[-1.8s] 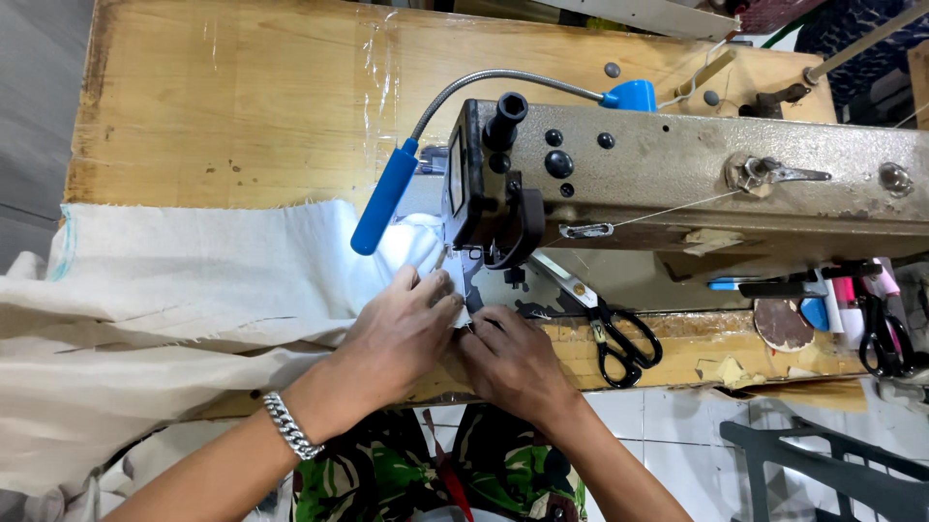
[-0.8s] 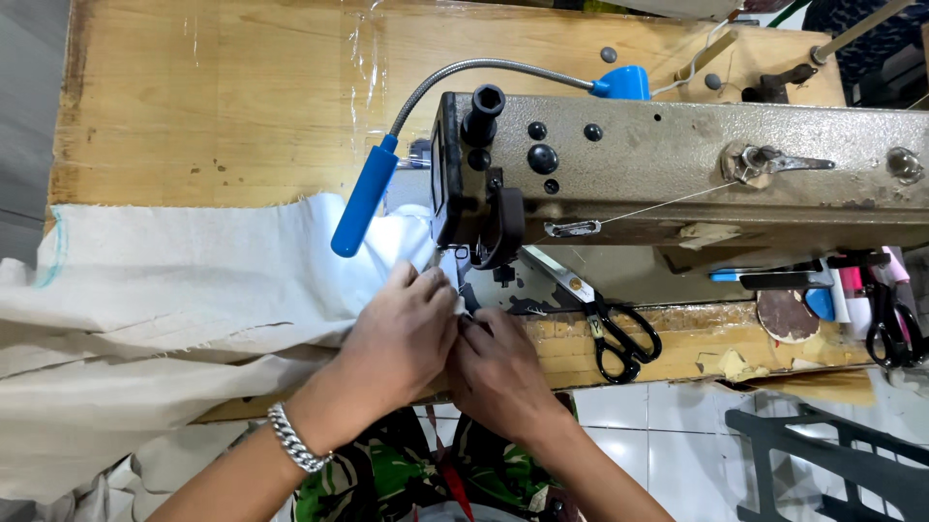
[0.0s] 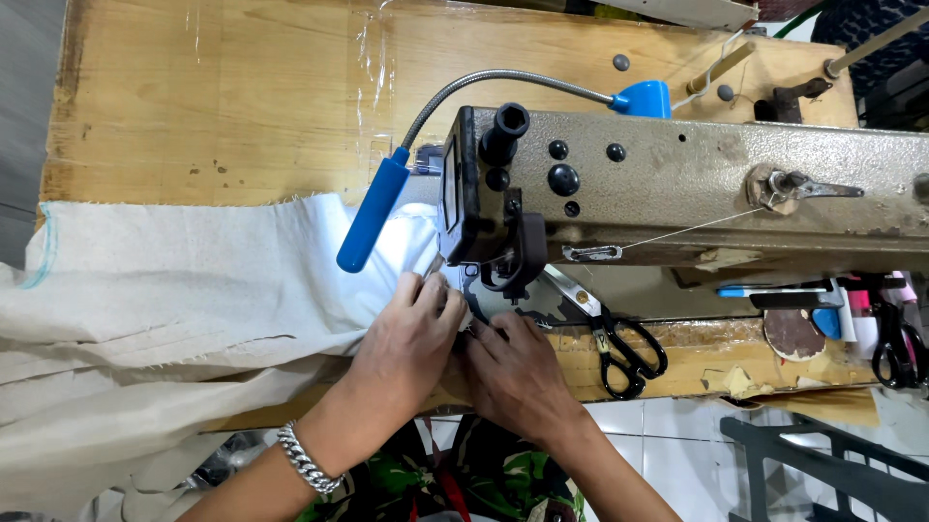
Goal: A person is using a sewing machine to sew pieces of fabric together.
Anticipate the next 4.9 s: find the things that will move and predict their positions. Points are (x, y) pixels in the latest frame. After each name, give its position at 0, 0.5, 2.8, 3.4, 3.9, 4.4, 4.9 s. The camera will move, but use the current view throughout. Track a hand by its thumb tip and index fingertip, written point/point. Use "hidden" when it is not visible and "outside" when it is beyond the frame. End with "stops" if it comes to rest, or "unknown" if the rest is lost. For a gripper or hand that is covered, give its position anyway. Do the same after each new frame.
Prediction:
off-white fabric garment piece: (203, 307) (200, 302) (159, 326) (139, 330) (104, 346) (49, 430) (313, 485)
black-handled scissors: (601, 318) (601, 318) (601, 318) (527, 396) (559, 336) (609, 325) (609, 325)
left hand: (435, 315)/(453, 315) (438, 310)/(457, 294) (344, 314)/(333, 318) (329, 331)/(340, 296) (291, 317)/(292, 276) (225, 410)/(223, 378) (370, 445)/(382, 428)
right hand: (467, 351)/(471, 349) (448, 349)/(458, 341) (681, 357)/(673, 347) (518, 446)/(520, 406) (584, 422)/(564, 351) (420, 463)/(426, 455) (511, 468)/(488, 430)

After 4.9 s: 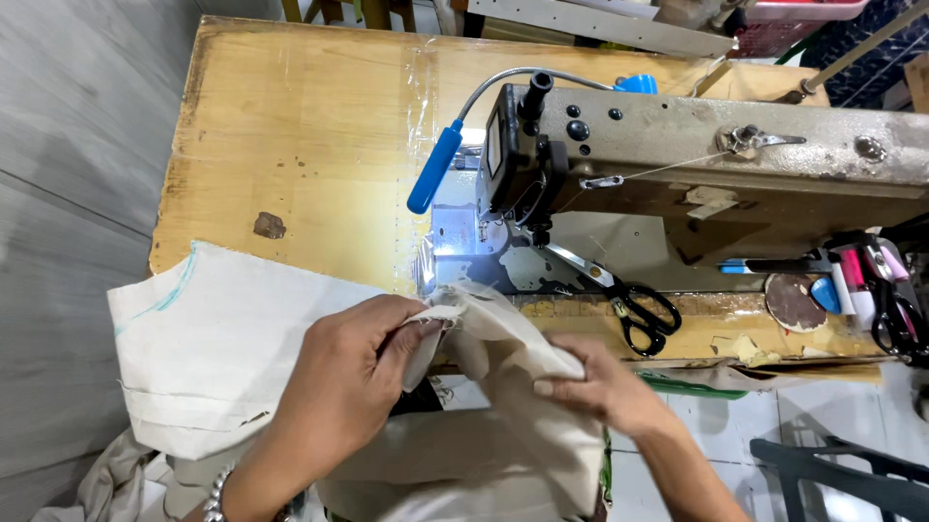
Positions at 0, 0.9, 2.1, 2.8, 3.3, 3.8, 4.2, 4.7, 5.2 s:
off-white fabric garment piece: (377, 380) (432, 353) (487, 341) (484, 347) (490, 338) (503, 343) (505, 348) (496, 345) (478, 344)
left hand: (430, 322)/(438, 317) (471, 324)/(476, 311) (470, 342)/(471, 327) (483, 320)/(482, 303) (484, 322)/(476, 308) (484, 324)/(487, 312) (490, 321)/(491, 313) (494, 364)/(476, 307) (447, 309)/(458, 294)
right hand: (536, 390)/(515, 367) (536, 334)/(532, 317) (568, 319)/(549, 303) (500, 274)/(517, 265) (546, 271)/(551, 264) (588, 288)/(589, 282) (555, 354)/(560, 324) (551, 300)/(557, 297) (542, 302)/(543, 299)

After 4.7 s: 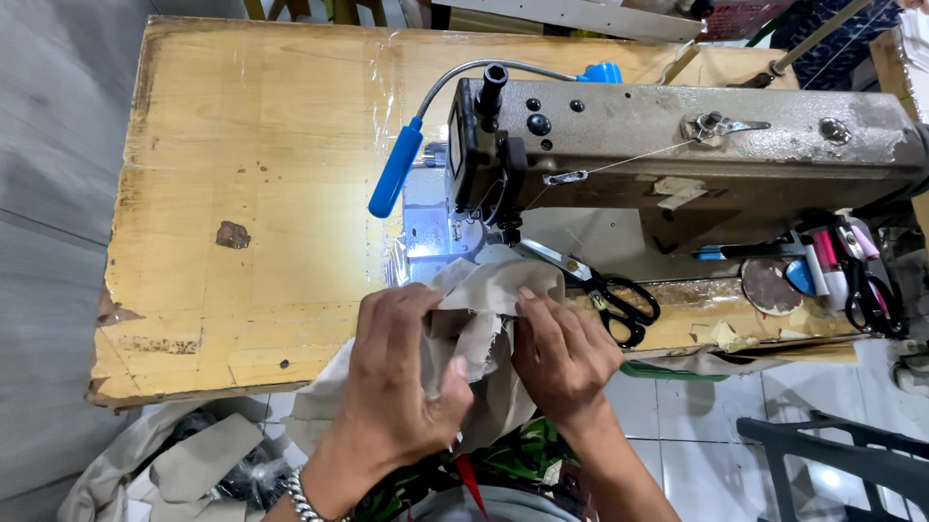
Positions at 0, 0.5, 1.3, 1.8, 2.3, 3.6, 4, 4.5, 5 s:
off-white fabric garment piece: (464, 352) (447, 351) (443, 353) (433, 363) (432, 362) (276, 422) (109, 362) (230, 306) (231, 307)
left hand: (463, 372)/(442, 314) (416, 316)/(425, 301) (465, 355)/(422, 319) (438, 351)/(421, 358) (464, 342)/(416, 315) (228, 378)/(211, 362) (83, 309)/(87, 281) (417, 241)/(415, 255) (427, 254)/(426, 251)
right hand: (519, 303)/(525, 299) (510, 305)/(511, 302) (510, 322)/(507, 314) (494, 338)/(491, 330) (499, 328)/(495, 323) (331, 408)/(343, 371) (175, 311)/(172, 310) (455, 292)/(455, 286) (465, 299)/(454, 290)

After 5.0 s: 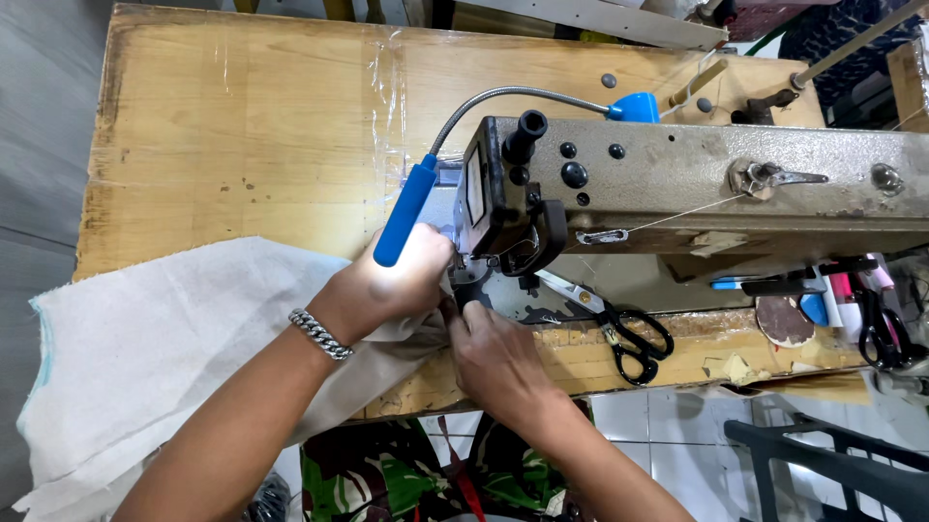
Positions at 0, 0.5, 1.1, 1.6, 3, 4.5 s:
off-white fabric garment piece: (211, 345) (223, 343) (230, 299) (224, 302) (245, 280) (233, 296)
left hand: (426, 279)/(425, 275) (425, 263)/(437, 262) (449, 221)/(445, 208) (453, 268)/(453, 242) (448, 279)/(439, 289) (461, 286)/(456, 291)
right hand: (468, 333)/(456, 321) (468, 325)/(455, 315) (481, 281)/(474, 281) (479, 299)/(464, 279) (475, 305)/(465, 289) (895, 282)/(910, 258)

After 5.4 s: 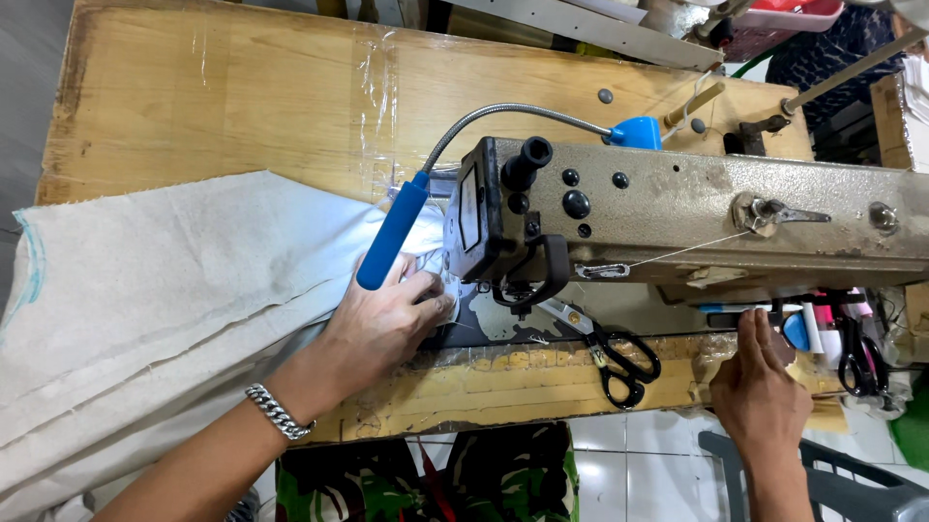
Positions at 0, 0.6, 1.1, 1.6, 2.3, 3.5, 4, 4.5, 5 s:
off-white fabric garment piece: (203, 307) (204, 307) (202, 306) (192, 303) (183, 302) (215, 297) (212, 301) (214, 298) (200, 298)
left hand: (440, 311)/(444, 311) (440, 321)/(443, 318) (437, 319)/(443, 314) (316, 295)/(307, 308) (375, 297)/(363, 300) (434, 328)/(428, 330) (441, 330)/(450, 327) (439, 312)/(449, 309) (374, 302)/(371, 300)
right hand: (737, 356)/(746, 311) (734, 360)/(745, 310) (503, 345)/(503, 326) (445, 325)/(445, 321) (430, 317)/(435, 310) (451, 374)/(438, 356) (455, 370)/(443, 351) (463, 350)/(448, 327) (439, 318)/(444, 295)

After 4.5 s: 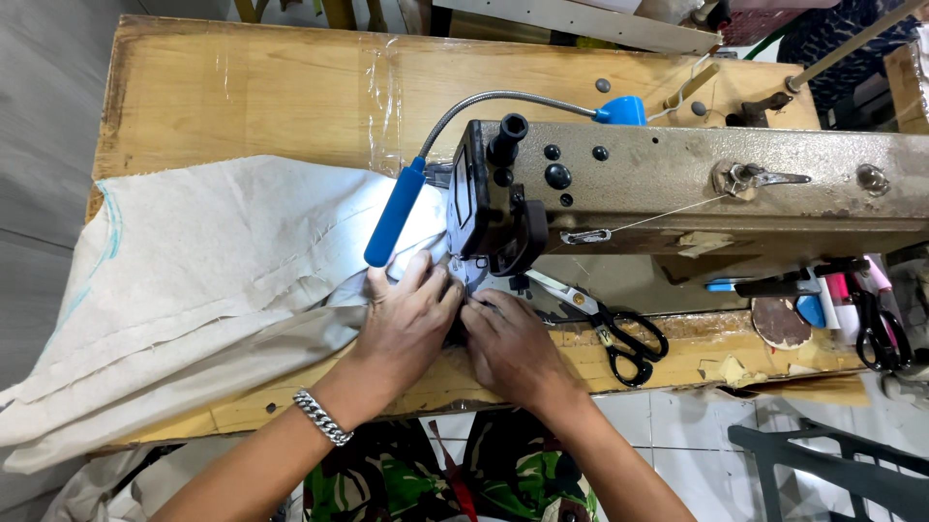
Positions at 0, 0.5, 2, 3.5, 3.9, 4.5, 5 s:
left hand: (446, 292)/(455, 289) (384, 285)/(381, 283) (398, 308)/(407, 317) (389, 296)/(395, 308) (400, 315)/(409, 330) (387, 304)/(392, 316) (417, 323)/(416, 327)
right hand: (471, 330)/(456, 307) (447, 299)/(451, 278) (455, 321)/(438, 294) (433, 307)/(428, 286) (441, 330)/(425, 296) (441, 323)/(447, 311) (457, 319)/(450, 301)

